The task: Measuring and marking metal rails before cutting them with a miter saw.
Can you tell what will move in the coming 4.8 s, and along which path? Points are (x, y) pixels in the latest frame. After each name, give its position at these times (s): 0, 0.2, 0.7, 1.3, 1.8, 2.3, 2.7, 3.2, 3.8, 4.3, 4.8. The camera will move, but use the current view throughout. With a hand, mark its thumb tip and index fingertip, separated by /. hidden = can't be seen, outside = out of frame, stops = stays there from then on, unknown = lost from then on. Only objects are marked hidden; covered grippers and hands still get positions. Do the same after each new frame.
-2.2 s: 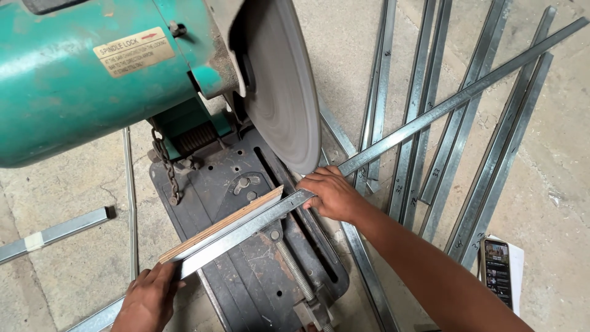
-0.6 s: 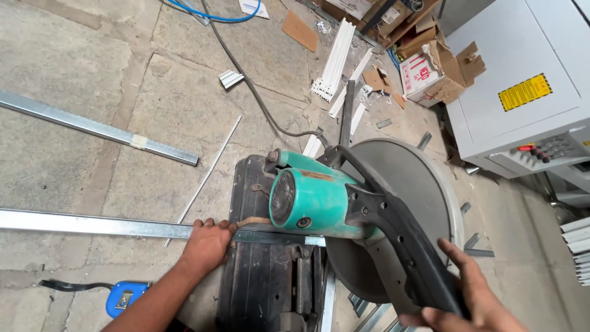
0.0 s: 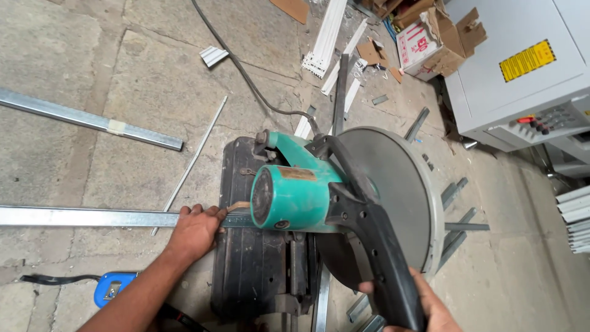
teal chop saw head with black handle: (348, 205) (347, 209) (346, 212) (342, 212) (347, 198) (369, 179) (381, 130) (383, 111) (387, 105) stops
long galvanized metal rail: (157, 219) (157, 221) (163, 219) stops
left hand: (210, 240)/(224, 211) (210, 237)/(225, 211) (210, 235)/(226, 210) (219, 231)/(227, 210) (219, 228)/(227, 207) (218, 227)/(228, 208) (219, 228)/(229, 207) (217, 229)/(227, 208) (222, 228)/(233, 205) stops
right hand: (383, 325)/(387, 259) (378, 331)/(383, 267) outside/(381, 272) outside/(379, 270) (423, 309)/(410, 274) (483, 273)/(486, 259) (536, 126)/(558, 104) (526, 41)/(516, 49) (341, 242)/(333, 245) (327, 218)/(324, 226) (328, 218)/(322, 224)

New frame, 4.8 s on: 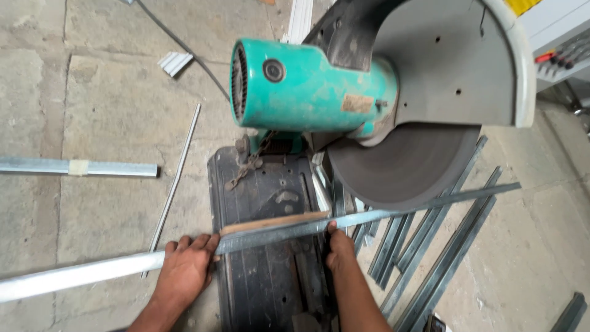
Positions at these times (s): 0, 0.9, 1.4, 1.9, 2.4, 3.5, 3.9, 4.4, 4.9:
teal chop saw head with black handle: (369, 92) (369, 92) (369, 92) (369, 92) (369, 92) (369, 92) (369, 92) (362, 156) (360, 171)
long galvanized metal rail: (143, 262) (139, 264) (141, 262) (141, 263) (139, 261) (124, 261) (147, 253) (134, 260) (133, 256)
left hand: (207, 265)/(217, 232) (207, 264)/(214, 236) (206, 262)/(216, 236) (211, 262)/(217, 234) (211, 259)/(216, 232) (209, 251)/(209, 235) (211, 247)/(214, 234) (210, 252)/(208, 238) (206, 252)/(205, 239)

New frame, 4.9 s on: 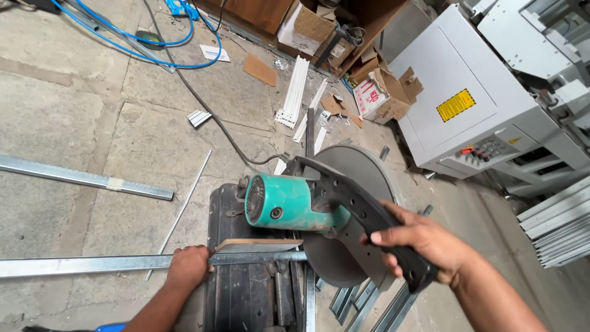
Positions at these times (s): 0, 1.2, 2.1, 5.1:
teal chop saw head with black handle: (332, 205) (310, 237) (307, 243) (306, 160)
long galvanized metal rail: (152, 263) (144, 265) (146, 267) (160, 251)
right hand: (375, 235)/(365, 210) (347, 330)/(344, 267) outside/(341, 272) outside

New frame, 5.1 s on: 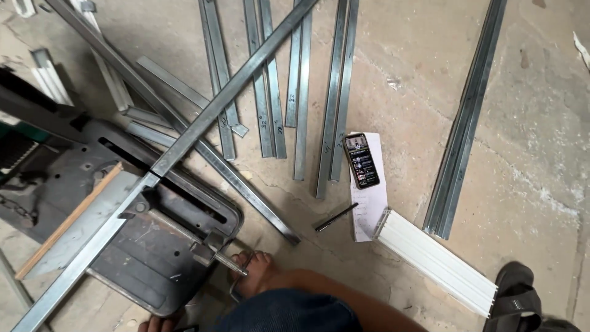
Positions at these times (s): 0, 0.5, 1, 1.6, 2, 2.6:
black marker pen: hidden hidden hidden (273, 205) (275, 227) (359, 244)
saw vise screw with crank handle: (230, 264) (230, 264) (230, 264) (230, 264) (230, 264) (216, 270)
right hand: (236, 273)/(237, 265) (263, 319)/(261, 309) (341, 235)/(334, 226) (266, 233)/(250, 237) (275, 219)/(257, 226) (355, 244)/(356, 231)

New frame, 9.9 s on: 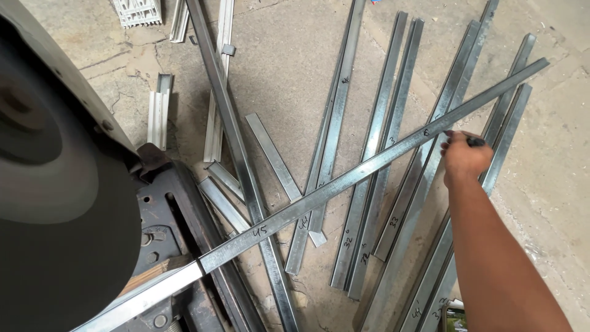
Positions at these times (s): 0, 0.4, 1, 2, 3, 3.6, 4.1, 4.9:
shorter galvanized rail marked 45: (383, 159) (383, 159) (410, 180) (411, 197) (406, 194) (404, 195) (403, 198) (408, 200)
black marker pen: (466, 138) (372, 212) (354, 219) (363, 321) outside (355, 330) outside (495, 176)
right hand: (457, 133)/(459, 134) (373, 190)/(364, 192) (327, 220)/(339, 223) (378, 305)/(346, 310) (318, 330)/(322, 325) (325, 324)/(329, 317) (321, 330)/(326, 324) (476, 167)/(478, 166)

